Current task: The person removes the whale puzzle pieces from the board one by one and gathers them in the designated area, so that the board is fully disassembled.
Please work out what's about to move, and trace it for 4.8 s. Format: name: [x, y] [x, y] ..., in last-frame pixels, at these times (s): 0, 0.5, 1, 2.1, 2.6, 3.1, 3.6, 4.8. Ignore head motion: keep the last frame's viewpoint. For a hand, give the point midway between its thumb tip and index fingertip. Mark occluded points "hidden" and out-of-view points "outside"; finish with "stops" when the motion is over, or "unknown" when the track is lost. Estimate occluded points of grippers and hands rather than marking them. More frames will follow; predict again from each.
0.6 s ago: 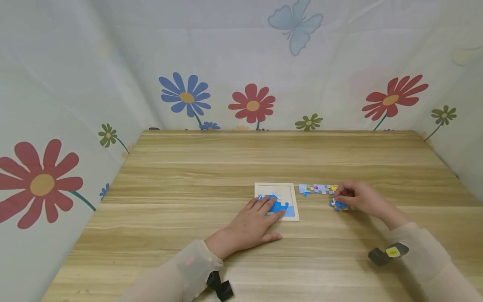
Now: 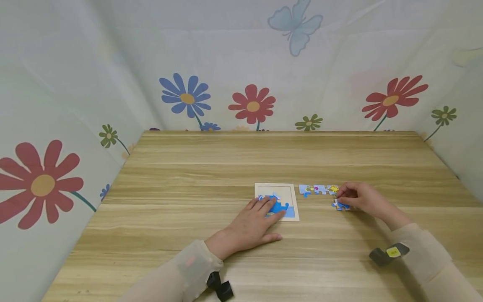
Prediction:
right hand: [331, 198] [332, 198] [328, 192] [301, 184] [282, 189] [273, 192] stops

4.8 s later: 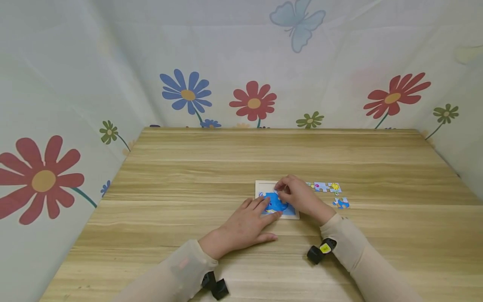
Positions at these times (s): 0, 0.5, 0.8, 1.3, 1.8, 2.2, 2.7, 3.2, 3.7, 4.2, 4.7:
blue whale back puzzle piece: [275, 199] [276, 198] [276, 198] [278, 195] [289, 193] [301, 193] [314, 195] [324, 201] stops
right hand: [272, 191] [271, 190] [272, 189] [276, 185] [285, 182] [296, 182] [310, 185] [318, 191] [319, 194] [314, 190] [298, 186]

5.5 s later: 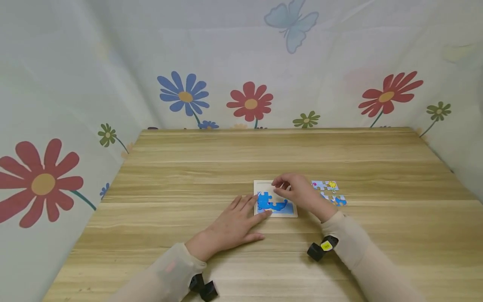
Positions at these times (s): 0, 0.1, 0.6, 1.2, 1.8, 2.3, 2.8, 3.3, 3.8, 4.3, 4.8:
blue whale head puzzle piece: [263, 198] [263, 198] [263, 198] [264, 198] [263, 197] [263, 197] [263, 198] [263, 198] [266, 194] [288, 191] [301, 190]
right hand: [268, 187] [265, 188] [261, 192] [261, 192] [261, 192] [260, 192] [260, 193] [261, 192] [264, 188] [283, 185] [296, 185]

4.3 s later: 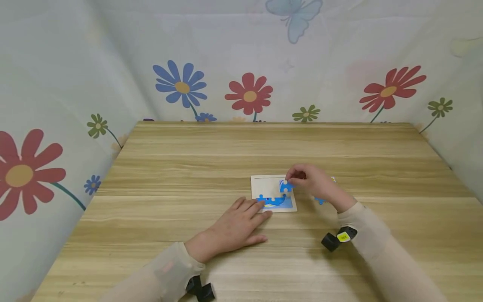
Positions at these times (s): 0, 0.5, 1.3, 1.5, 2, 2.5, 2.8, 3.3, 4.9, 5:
blue whale head puzzle piece: [286, 187] [299, 187] [307, 196] stops
right hand: [282, 180] [294, 181] [301, 189] [301, 189] [301, 189] [297, 187] [292, 188] [283, 193] stops

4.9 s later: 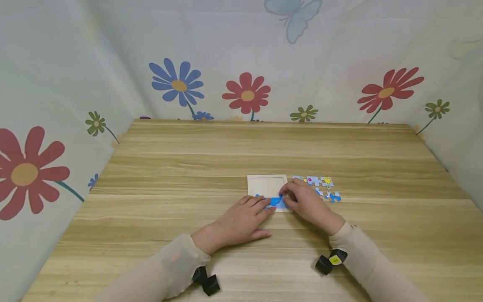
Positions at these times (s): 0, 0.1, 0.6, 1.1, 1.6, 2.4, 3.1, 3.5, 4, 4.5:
light blue corner puzzle piece: [281, 203] [282, 203] [282, 202] [284, 201] [297, 196] [321, 197] [336, 206] [342, 211] stops
right hand: [276, 195] [276, 195] [277, 195] [279, 193] [288, 187] [313, 189] [328, 197] [333, 201] stops

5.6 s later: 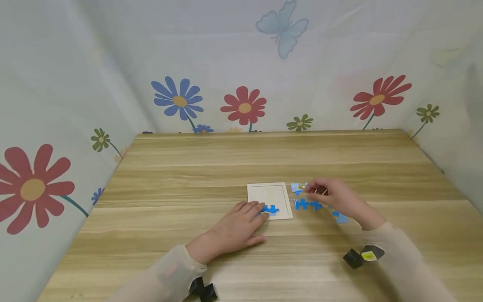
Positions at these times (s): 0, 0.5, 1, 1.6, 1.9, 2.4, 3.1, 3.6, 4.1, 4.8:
blue whale belly puzzle piece: [272, 210] [272, 210] [272, 210] [269, 210] [269, 210] [270, 209] [278, 203] [295, 202] [309, 208] [322, 216]
right hand: [300, 194] [283, 199] [272, 204] [270, 206] [270, 206] [269, 204] [279, 198] [293, 197] [308, 202] [319, 210]

